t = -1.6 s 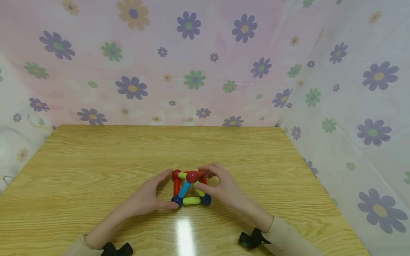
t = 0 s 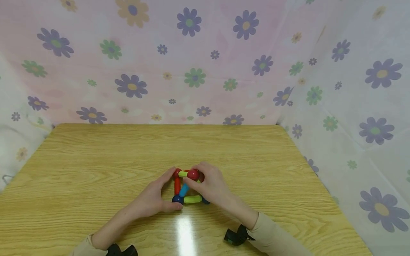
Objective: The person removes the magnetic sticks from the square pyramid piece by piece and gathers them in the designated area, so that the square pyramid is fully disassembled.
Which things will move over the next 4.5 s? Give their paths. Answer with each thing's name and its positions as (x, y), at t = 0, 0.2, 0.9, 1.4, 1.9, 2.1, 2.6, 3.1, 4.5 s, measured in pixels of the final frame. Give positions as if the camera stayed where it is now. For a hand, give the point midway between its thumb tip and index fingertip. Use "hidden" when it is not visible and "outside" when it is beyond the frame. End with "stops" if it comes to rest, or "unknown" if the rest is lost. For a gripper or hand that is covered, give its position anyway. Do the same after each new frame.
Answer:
red magnetic ball: (193, 174) (193, 174) (195, 177) (205, 174) (218, 174) (222, 174) (223, 173) (223, 173) (211, 144)
yellow-green magnetic stick: (200, 186) (200, 185) (201, 185) (206, 191) (212, 189) (214, 188) stops
right hand: (190, 179) (190, 180) (192, 182) (201, 179) (216, 179) (221, 178) (223, 177) (223, 176) (213, 145)

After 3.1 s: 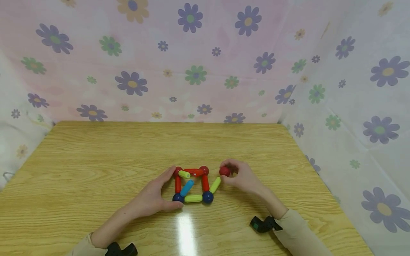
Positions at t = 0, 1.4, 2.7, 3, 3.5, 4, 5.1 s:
red magnetic ball: (224, 171) (212, 142) (206, 135) (206, 135) (206, 135) stops
right hand: (224, 175) (214, 143) (210, 134) (210, 134) (210, 134) (210, 134) (220, 138)

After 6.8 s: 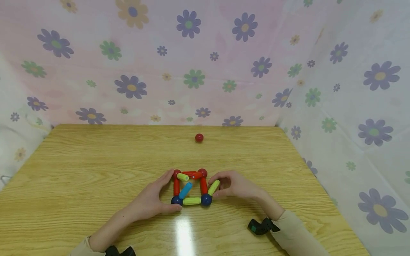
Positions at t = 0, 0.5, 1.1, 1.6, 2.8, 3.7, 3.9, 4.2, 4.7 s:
yellow-green magnetic stick: (213, 188) (215, 189) (216, 189) (217, 189) (217, 189) (223, 182) (223, 179) (224, 174) (230, 161)
right hand: (215, 192) (216, 195) (215, 197) (215, 198) (215, 197) (218, 187) (219, 183) (220, 177) (229, 162)

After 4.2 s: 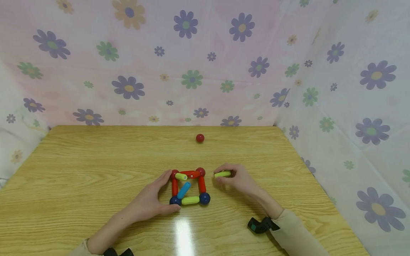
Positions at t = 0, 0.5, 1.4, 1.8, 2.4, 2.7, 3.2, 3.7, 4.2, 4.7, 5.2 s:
yellow-green magnetic stick: (222, 174) (229, 161) (222, 140) (223, 143) (222, 147) stops
right hand: (219, 177) (228, 162) (227, 139) (228, 142) (227, 144) (227, 145) (227, 145) (228, 145) (228, 146) (229, 146) (232, 142)

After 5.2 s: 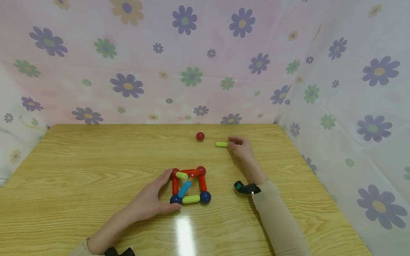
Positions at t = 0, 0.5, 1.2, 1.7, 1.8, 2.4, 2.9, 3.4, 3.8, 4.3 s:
red magnetic stick: (195, 173) (195, 173) (195, 173) (196, 173) (196, 173) (197, 173) (200, 173) (208, 168) (212, 166) (214, 166)
right hand: (232, 140) (215, 144) (204, 168) (202, 173) (201, 174) (199, 174) (200, 175) (206, 171) (210, 170) (210, 170)

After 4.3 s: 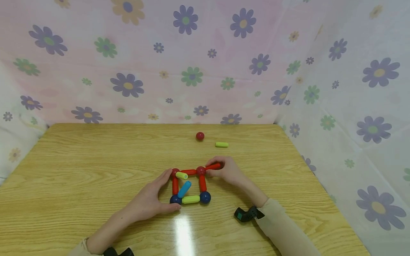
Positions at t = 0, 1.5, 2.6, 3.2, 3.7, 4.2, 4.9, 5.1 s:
red magnetic stick: (213, 166) (226, 141) (224, 148) stops
right hand: (209, 170) (224, 142) (228, 147) stops

